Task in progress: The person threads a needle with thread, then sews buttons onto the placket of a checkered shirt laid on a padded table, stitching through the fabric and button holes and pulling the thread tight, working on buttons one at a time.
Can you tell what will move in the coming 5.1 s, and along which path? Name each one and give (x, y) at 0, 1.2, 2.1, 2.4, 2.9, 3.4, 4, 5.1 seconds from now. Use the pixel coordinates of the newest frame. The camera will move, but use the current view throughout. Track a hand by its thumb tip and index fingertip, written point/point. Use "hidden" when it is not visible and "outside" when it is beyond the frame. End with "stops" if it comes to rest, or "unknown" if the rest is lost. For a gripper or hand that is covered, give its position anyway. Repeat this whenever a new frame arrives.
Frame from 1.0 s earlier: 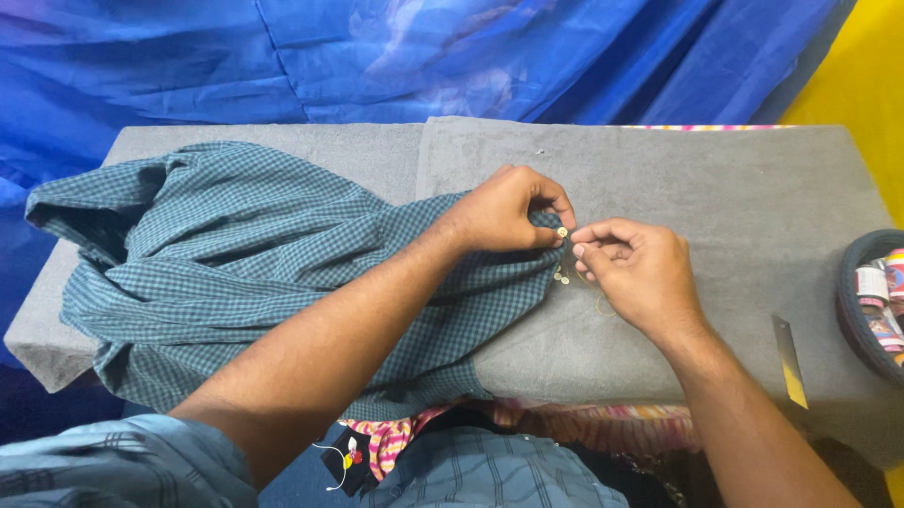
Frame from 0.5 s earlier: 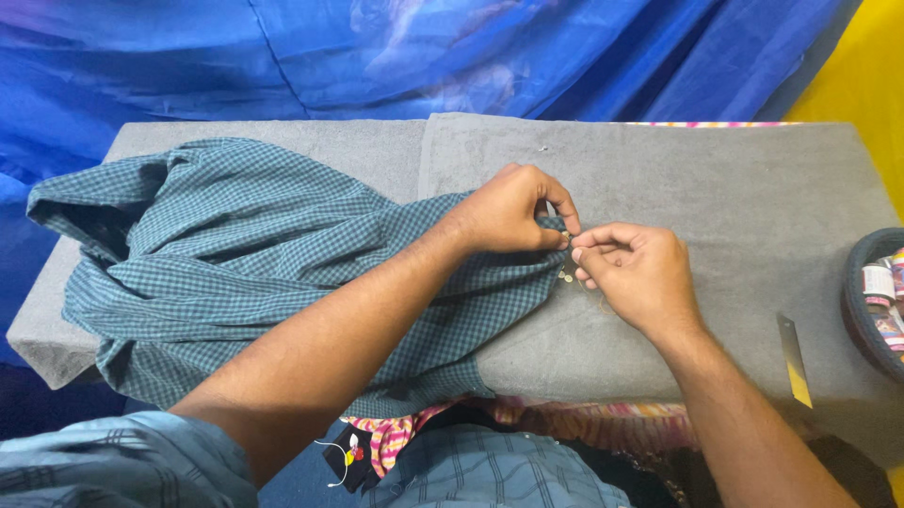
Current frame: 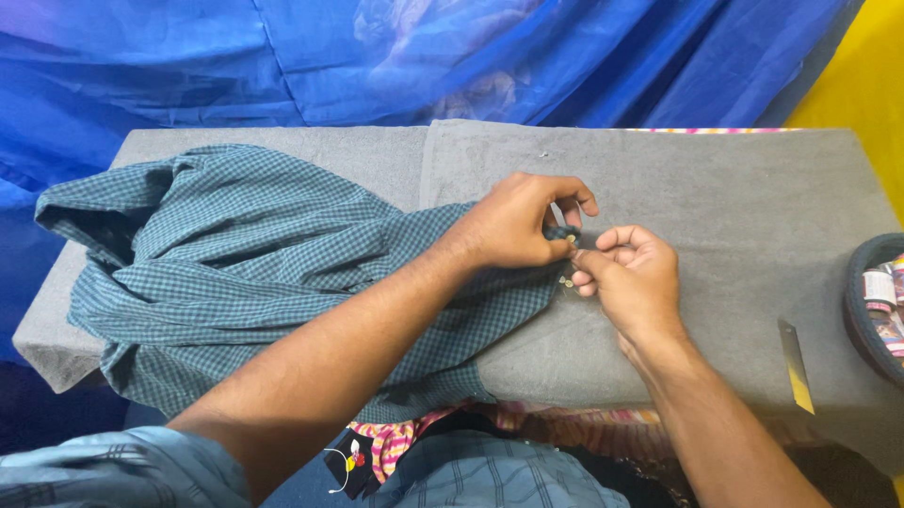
teal checkered shirt: (294, 278) (292, 273) (269, 276) (266, 273) (266, 275) (270, 277) (268, 280) (264, 285)
sewing needle with thread: (572, 253) (572, 248) (566, 248) (565, 252) (567, 246) (572, 242) (589, 233) (586, 244)
left hand: (568, 247)/(587, 211) (560, 245)/(560, 236) (561, 250)/(566, 230) (557, 251)/(570, 230) (560, 246)/(571, 224) (566, 247)/(570, 226) (561, 250)/(575, 237) (568, 258)/(578, 246)
right hand: (578, 251)/(596, 243) (578, 247)/(604, 242) (571, 255)/(584, 242) (566, 258)/(580, 240) (570, 253)/(587, 233) (571, 244)/(589, 234) (602, 222)/(585, 227) (592, 240)/(577, 236)

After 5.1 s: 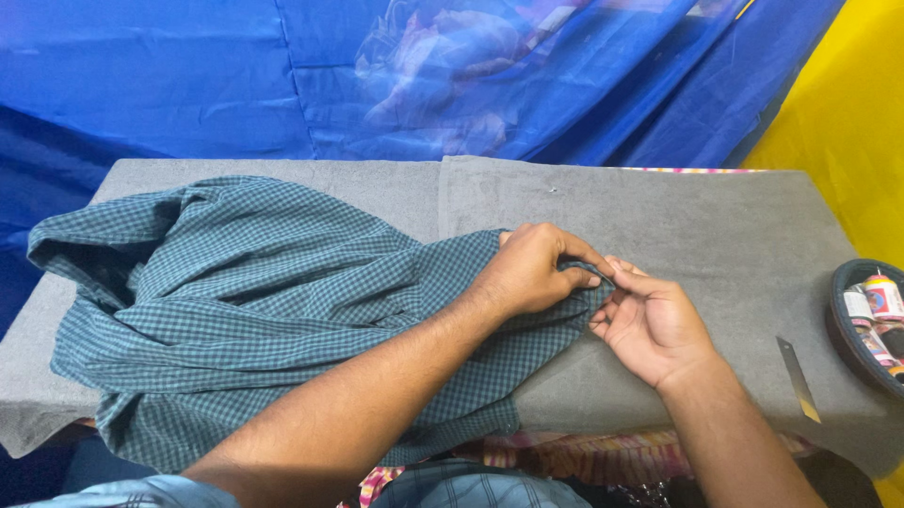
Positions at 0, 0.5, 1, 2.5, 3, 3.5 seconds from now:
sewing needle with thread: (612, 268) (670, 252) (791, 283) (658, 234) (713, 250) (714, 260)
left hand: (600, 282)/(609, 270) (589, 287)/(598, 273) (572, 253)/(579, 239) (589, 250)/(609, 233) stops
right hand: (617, 264)/(602, 261) (686, 251)/(677, 246) (816, 289)/(807, 279) (665, 235)/(655, 234) (721, 253)/(715, 254) (721, 261)/(714, 260)

